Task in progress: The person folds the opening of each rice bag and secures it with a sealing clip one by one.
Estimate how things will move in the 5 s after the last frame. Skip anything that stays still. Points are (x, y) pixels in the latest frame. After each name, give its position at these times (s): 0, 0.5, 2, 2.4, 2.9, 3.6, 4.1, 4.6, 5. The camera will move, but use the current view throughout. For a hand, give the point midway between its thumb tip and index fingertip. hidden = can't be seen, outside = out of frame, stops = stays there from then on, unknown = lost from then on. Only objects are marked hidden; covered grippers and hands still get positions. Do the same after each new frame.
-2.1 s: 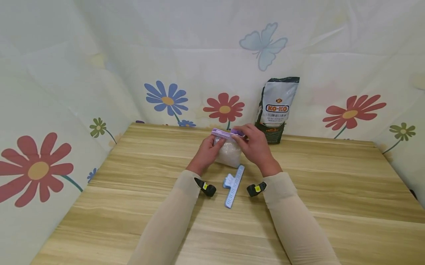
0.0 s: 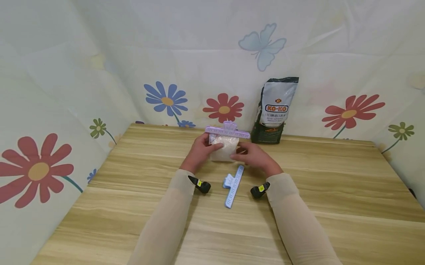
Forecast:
small clear rice bag: (224, 147) (224, 147) (221, 148) (220, 149) (221, 148) (224, 150) (228, 151) (231, 155) (227, 149)
left hand: (218, 138) (214, 140) (210, 139) (210, 140) (209, 138) (209, 132) (216, 132) (224, 135) (228, 136)
right hand: (226, 150) (226, 149) (224, 149) (225, 149) (225, 149) (229, 141) (236, 133) (244, 128) (249, 125)

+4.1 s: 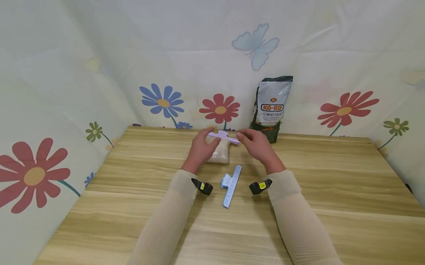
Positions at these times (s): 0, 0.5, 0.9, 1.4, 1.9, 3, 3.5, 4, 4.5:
left hand: (213, 133) (221, 135) (225, 136) (233, 136) (241, 130) (249, 120) (253, 117) (255, 118) (254, 122)
right hand: (232, 133) (240, 127) (245, 125) (255, 120) (265, 117) (274, 116) (273, 117) (274, 118) (277, 117)

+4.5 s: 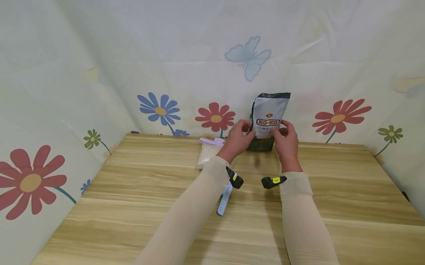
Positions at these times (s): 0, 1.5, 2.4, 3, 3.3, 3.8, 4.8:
green and white KO-KO rice bag: (267, 123) (265, 136) (261, 142) (262, 149) stops
left hand: (248, 128) (250, 129) (244, 133) (244, 136) (243, 137) (245, 137) (248, 136)
right hand: (271, 123) (271, 123) (266, 123) (268, 122) (267, 122) (280, 118) (252, 135)

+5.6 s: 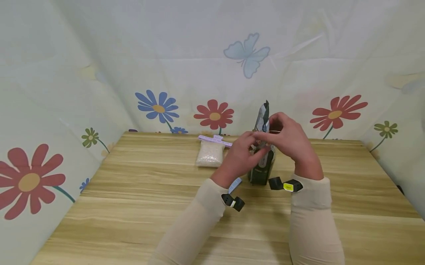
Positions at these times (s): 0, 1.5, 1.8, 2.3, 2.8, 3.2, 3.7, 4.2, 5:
green and white KO-KO rice bag: (263, 147) (257, 154) (253, 156) (251, 155) (246, 154) stops
left hand: (262, 144) (249, 131) (246, 129) (241, 122) (237, 121) (242, 123) stops
right hand: (256, 129) (260, 128) (257, 125) (257, 129) (254, 130) (248, 133) (250, 128) (246, 127) (247, 134)

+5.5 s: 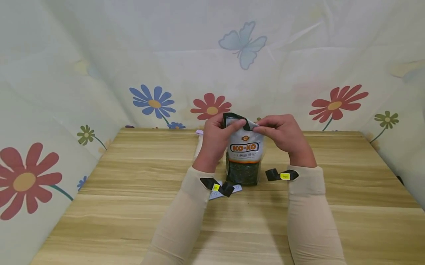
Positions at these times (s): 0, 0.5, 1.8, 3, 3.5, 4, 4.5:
blue sealing clip: (219, 194) (219, 194) (219, 194) (216, 196) (218, 200) (222, 203) (229, 197)
right hand: (250, 128) (247, 126) (242, 152) (212, 187) (219, 192) (217, 195) (223, 187)

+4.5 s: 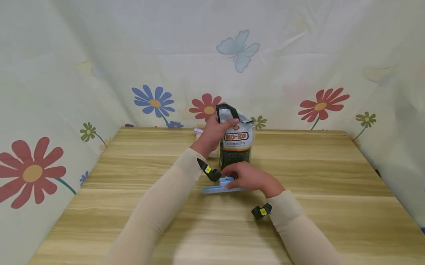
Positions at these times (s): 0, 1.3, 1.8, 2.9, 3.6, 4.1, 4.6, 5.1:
blue sealing clip: (224, 188) (244, 168) (246, 153) (252, 134) (258, 130) (261, 129) (259, 130) (257, 131)
right hand: (219, 180) (241, 163) (245, 150) (255, 135) (262, 129) (263, 127) (261, 128) (258, 127)

